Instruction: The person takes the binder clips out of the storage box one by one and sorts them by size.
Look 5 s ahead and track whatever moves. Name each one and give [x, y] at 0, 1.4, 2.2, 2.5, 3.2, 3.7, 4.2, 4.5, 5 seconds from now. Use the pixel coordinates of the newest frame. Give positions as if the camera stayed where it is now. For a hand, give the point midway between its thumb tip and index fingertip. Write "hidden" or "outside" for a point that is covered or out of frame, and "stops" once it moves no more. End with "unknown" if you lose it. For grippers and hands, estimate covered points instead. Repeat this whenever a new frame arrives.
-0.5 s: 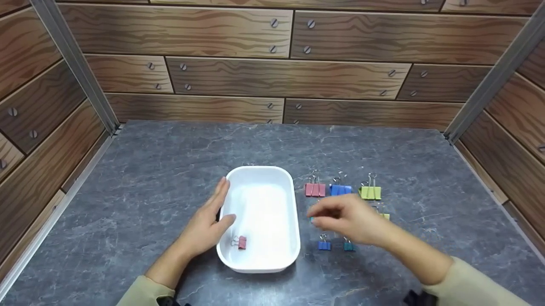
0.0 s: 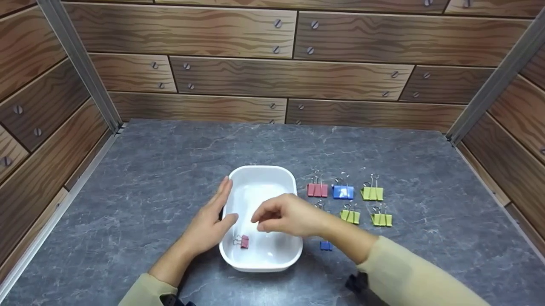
small pink binder clip: [244, 242] [244, 245] [247, 252] [247, 255] [246, 260] [245, 255] [257, 233] [292, 223] [358, 229]
right hand: [264, 229] [250, 243] [249, 250] [250, 254] [253, 261] [252, 253] [266, 233] [301, 224] [366, 229]

